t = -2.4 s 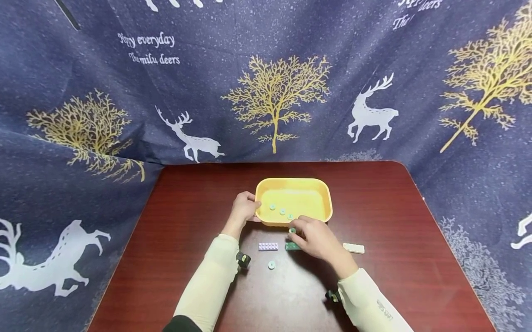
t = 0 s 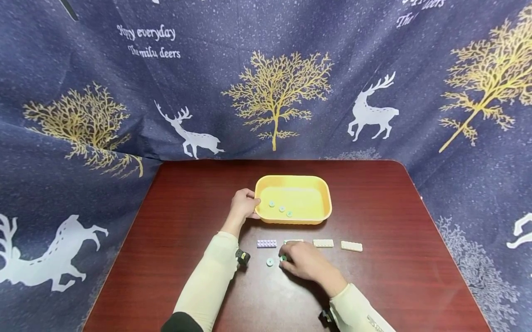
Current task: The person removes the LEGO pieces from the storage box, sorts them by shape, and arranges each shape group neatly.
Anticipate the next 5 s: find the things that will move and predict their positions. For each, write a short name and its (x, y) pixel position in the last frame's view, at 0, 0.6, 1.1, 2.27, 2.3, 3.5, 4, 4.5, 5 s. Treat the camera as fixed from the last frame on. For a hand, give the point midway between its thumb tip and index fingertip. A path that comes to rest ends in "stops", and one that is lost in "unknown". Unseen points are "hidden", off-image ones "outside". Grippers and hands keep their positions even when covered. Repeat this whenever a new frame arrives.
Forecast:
right hand: (279, 262) (280, 264) (281, 261) (285, 225) (284, 224) (284, 208) (282, 213) (286, 215) (290, 215)

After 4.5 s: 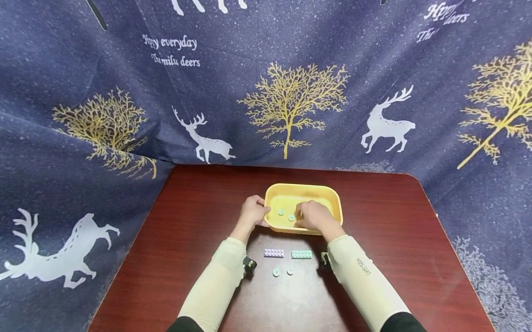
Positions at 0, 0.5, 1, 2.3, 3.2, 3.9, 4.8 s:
small round green LEGO piece: hidden hidden (302, 214) (312, 217) (310, 237) (310, 249) (305, 260)
right hand: (295, 224) (299, 224) (299, 215) (308, 217) (307, 241) (305, 252) (301, 264)

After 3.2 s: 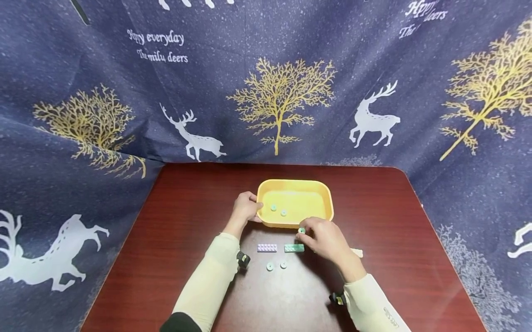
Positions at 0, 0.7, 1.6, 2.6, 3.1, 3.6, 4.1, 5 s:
small round green LEGO piece: (302, 231) (301, 242) (297, 253) (300, 262) (301, 264) stops
right hand: (298, 235) (298, 246) (293, 258) (296, 266) (297, 268) (297, 268) (297, 257) (293, 237)

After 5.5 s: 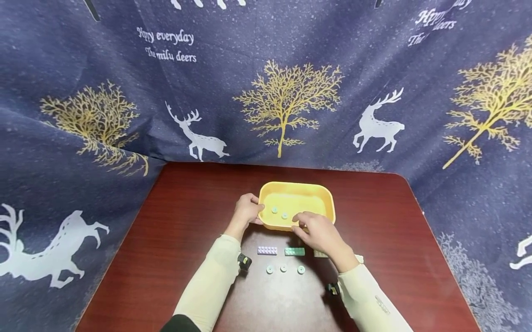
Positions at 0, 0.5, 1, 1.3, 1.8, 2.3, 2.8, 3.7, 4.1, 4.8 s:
small round green LEGO piece: (284, 216) (284, 216) hidden hidden hidden hidden hidden (290, 207) (297, 208) (306, 217)
right hand: (292, 227) (288, 219) (283, 213) (281, 212) (280, 214) (277, 218) (281, 218) (285, 207) (293, 210) (303, 219)

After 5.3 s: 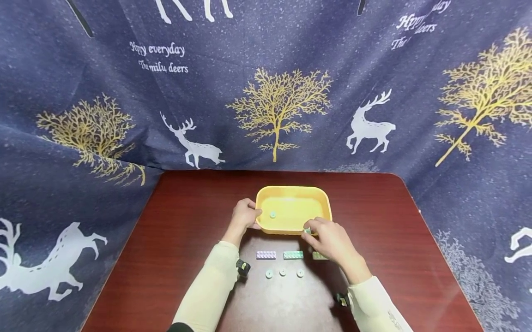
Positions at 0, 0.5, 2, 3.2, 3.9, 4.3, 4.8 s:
small round green LEGO piece: (308, 231) (314, 239) (315, 261) (315, 272) stops
right hand: (304, 234) (309, 242) (312, 266) (311, 275) (313, 276) (312, 272) (312, 257)

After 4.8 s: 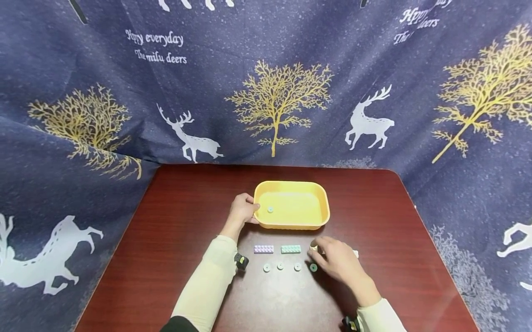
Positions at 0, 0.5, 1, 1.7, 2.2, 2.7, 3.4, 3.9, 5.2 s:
small round green LEGO piece: (270, 209) (270, 209) (270, 209) (270, 209) (270, 209) (270, 209) (270, 209) (270, 209) (283, 205)
right hand: (311, 252) (308, 241) (301, 230) (290, 220) (282, 217) (275, 211) (271, 207) (269, 211) (280, 207)

